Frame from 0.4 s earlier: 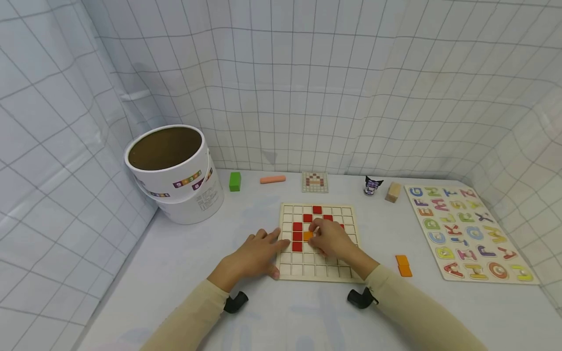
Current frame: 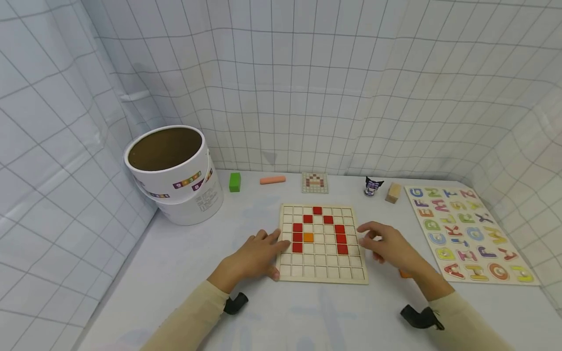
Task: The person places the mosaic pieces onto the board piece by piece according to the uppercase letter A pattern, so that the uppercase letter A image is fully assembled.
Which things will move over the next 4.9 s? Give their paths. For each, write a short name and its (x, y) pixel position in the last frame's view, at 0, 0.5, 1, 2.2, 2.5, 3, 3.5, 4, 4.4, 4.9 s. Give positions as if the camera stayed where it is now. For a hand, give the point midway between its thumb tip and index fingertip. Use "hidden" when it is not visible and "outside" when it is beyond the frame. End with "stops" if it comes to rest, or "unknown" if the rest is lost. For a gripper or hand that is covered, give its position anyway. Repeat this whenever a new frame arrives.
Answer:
orange square mosaic tile: (402, 261) (402, 261) (400, 261) (351, 227) (326, 234) (319, 237) stops
right hand: (347, 237) (396, 260) (386, 261) (341, 228) (316, 235) (309, 239) (367, 248) (388, 270) (389, 274) (389, 276)

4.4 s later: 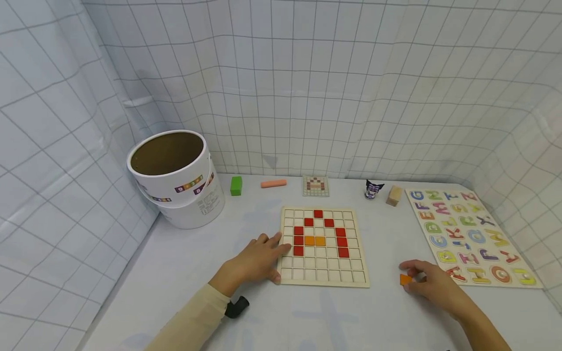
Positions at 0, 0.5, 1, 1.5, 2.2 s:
orange square mosaic tile: (406, 280) (408, 278) (380, 244) (341, 239) (330, 241)
right hand: (390, 277) (391, 279) (366, 245) (331, 239) (318, 241)

